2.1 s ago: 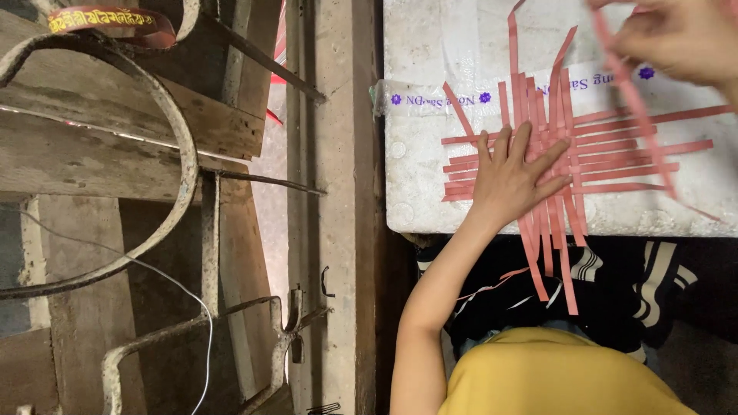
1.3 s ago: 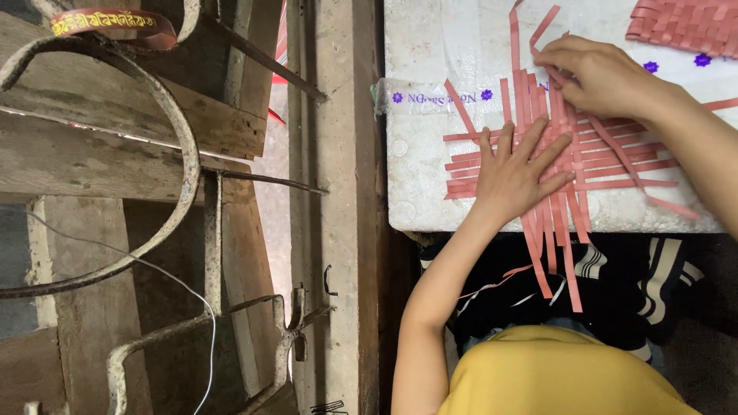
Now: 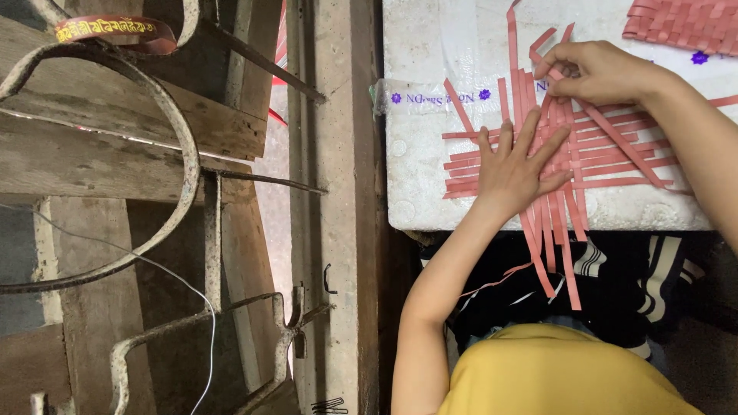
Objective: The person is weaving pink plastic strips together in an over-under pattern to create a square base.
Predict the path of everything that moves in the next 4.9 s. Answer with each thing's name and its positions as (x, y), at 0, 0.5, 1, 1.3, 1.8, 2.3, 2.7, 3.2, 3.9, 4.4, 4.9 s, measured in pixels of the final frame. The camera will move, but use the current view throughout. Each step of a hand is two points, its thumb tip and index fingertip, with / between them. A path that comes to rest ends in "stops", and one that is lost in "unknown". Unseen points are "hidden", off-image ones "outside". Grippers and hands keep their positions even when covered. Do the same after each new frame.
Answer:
single pink plastic strip: (605, 126) (602, 122) (603, 123) (607, 121) (609, 90) (608, 98) (600, 100) (619, 103) (578, 94) (590, 98) (589, 97)
left hand: (572, 177)/(566, 124) (572, 176)/(559, 117) (573, 175)/(549, 115) (571, 176)/(547, 116) (572, 177)/(548, 115) (572, 173)/(548, 114) (571, 174)/(549, 114) (573, 174)/(550, 114) (571, 175)/(548, 115) (572, 174)/(540, 115) (571, 174)/(539, 114)
right hand: (551, 88)/(538, 79) (561, 65)/(548, 66) (554, 68)/(543, 72) (555, 59)/(538, 68) (556, 52)/(542, 61) (556, 65)/(543, 62) (567, 71)/(555, 73) (548, 78)/(539, 77) (532, 91)/(530, 102) (533, 70)/(534, 75) (530, 73)/(537, 67)

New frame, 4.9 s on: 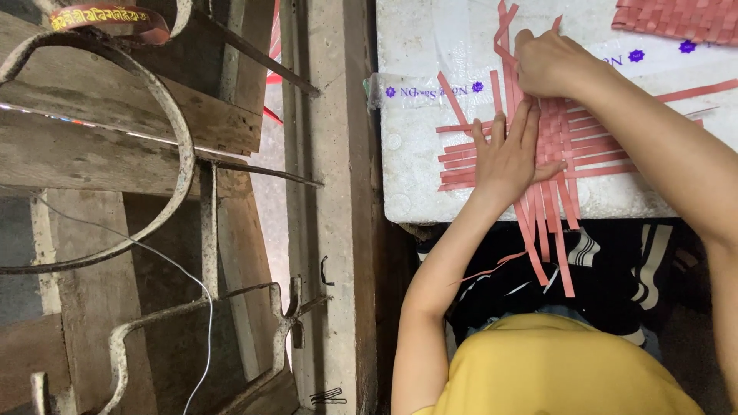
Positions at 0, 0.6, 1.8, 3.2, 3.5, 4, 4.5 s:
single pink plastic strip: (582, 90) (575, 96) (577, 94) (571, 95) (574, 97) (570, 92) (568, 85)
left hand: (566, 166)/(533, 107) (566, 166)/(541, 101) (565, 165)/(537, 101) (565, 165)/(519, 103) (566, 163)/(523, 103) (566, 165)/(524, 92) (567, 162)/(523, 102)
right hand: (524, 66)/(530, 61) (519, 69)/(527, 76) (518, 68)/(524, 75) (508, 61)/(511, 71) (516, 58)/(514, 62) (507, 76)/(509, 82) (525, 61)/(496, 81)

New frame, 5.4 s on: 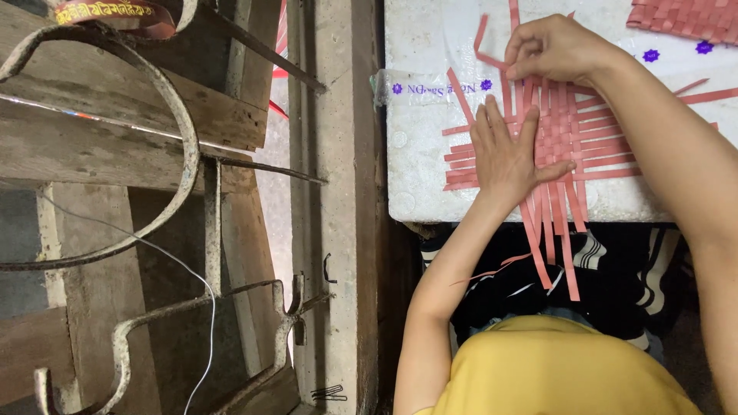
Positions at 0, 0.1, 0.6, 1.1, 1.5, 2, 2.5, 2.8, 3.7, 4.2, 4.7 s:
left hand: (573, 165)/(533, 106) (573, 166)/(532, 105) (574, 165)/(532, 106) (575, 165)/(532, 101) (576, 164)/(532, 103) (574, 163)/(531, 104) (574, 162)/(532, 103) (574, 163)/(533, 105) (575, 170)/(528, 102) (575, 162)/(524, 93) (574, 159)/(518, 91)
right hand: (504, 80)/(507, 70) (504, 83)/(497, 74) (506, 94)/(502, 82) (505, 98)/(501, 94) (509, 69)/(516, 62) (504, 68)/(511, 60) (511, 73)/(508, 66) (527, 61)/(515, 63) (576, 97)/(574, 84) (580, 92)/(572, 92) (587, 82)/(572, 98)

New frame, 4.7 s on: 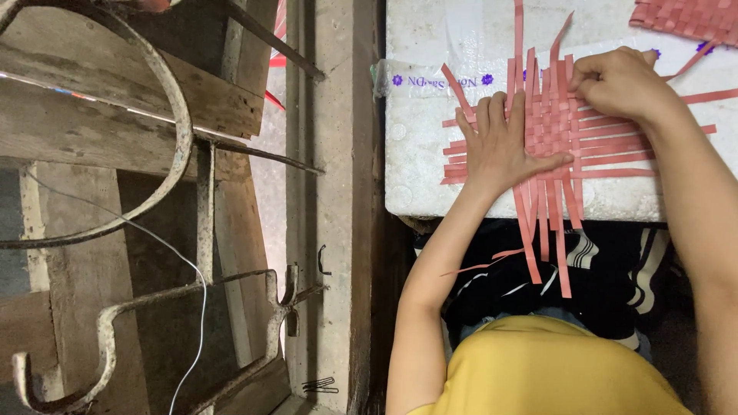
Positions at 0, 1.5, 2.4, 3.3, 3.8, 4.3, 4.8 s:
left hand: (572, 158)/(519, 87) (570, 157)/(517, 95) (560, 148)/(522, 101) (520, 196)/(509, 129) (505, 188)/(497, 156) (510, 186)/(501, 153) (506, 185)/(501, 148)
right hand: (587, 82)/(572, 97) (568, 100)/(554, 104) (581, 166)/(556, 102) (578, 186)/(572, 124) (578, 192)/(571, 123) (578, 189)/(571, 123) (586, 190)/(589, 140)

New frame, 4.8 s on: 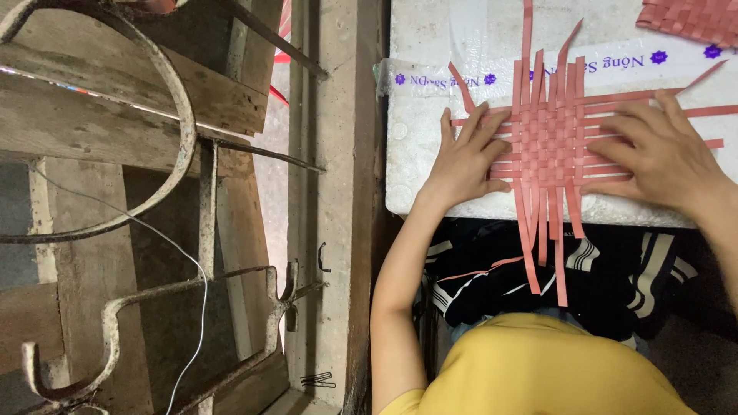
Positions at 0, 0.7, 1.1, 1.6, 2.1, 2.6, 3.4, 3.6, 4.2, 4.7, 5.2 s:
left hand: (508, 188)/(504, 151) (513, 184)/(502, 147) (512, 185)/(510, 150) (511, 187)/(500, 145) (509, 185)/(503, 148) (510, 186)/(510, 147) (513, 190)/(504, 131) (512, 190)/(506, 131) (512, 190)/(541, 131) (495, 168)/(501, 120) (505, 166)/(504, 115)

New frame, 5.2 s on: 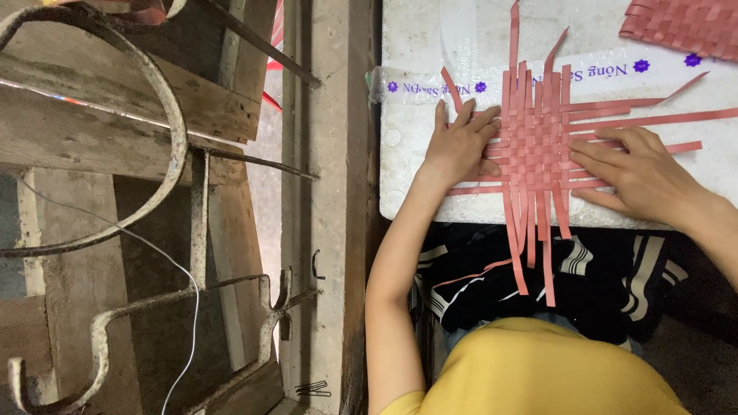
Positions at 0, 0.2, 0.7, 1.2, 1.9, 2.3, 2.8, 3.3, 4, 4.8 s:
left hand: (499, 172)/(497, 122) (496, 206)/(498, 122) (497, 203)/(496, 125) (499, 201)/(494, 129) (504, 147)/(511, 133) (513, 141)/(514, 132) (510, 145)/(533, 121) (518, 139)/(516, 124) (518, 144)/(527, 112) (514, 147)/(527, 118)
right hand: (580, 196)/(573, 152) (580, 196)/(573, 151) (563, 190)/(581, 143) (563, 192)/(568, 125) (581, 119)/(583, 120) (576, 121)/(579, 119) (554, 129)/(558, 117) (553, 132)/(556, 117) (553, 134)/(547, 109) (555, 130)/(548, 117)

